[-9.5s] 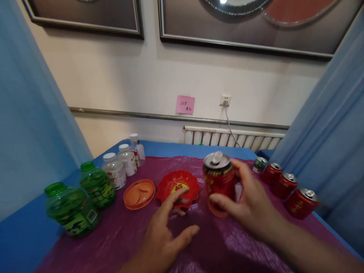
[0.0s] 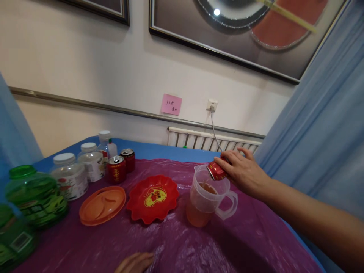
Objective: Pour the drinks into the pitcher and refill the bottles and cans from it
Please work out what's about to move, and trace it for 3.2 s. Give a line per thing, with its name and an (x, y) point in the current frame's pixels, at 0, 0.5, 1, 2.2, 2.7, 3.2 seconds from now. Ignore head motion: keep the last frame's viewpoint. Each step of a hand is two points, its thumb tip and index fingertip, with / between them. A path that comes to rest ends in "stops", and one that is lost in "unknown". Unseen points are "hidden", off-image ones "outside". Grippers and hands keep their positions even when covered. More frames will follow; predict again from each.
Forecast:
red drink can: (219, 168) (218, 166) (218, 169) (217, 161) (218, 164) (220, 165)
orange pitcher lid: (103, 205) (103, 205) (101, 207) hidden hidden (130, 258)
right hand: (227, 167)/(215, 160) (224, 167)/(210, 162) (227, 169)/(210, 164) (220, 170)/(206, 169) (224, 165)/(211, 159) (223, 170)/(216, 157)

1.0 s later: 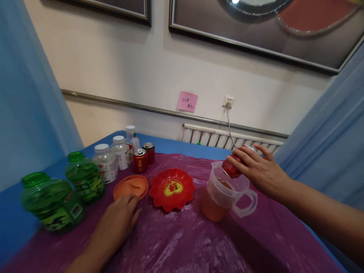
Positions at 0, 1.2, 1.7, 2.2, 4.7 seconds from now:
red drink can: (236, 164) (232, 156) (234, 160) (235, 161) (125, 169)
orange pitcher lid: (131, 189) hidden hidden (155, 234) (149, 226)
right hand: (246, 165)/(228, 159) (238, 165)/(224, 163) (242, 160)/(228, 154) (240, 165)/(233, 152) (260, 178)/(266, 177)

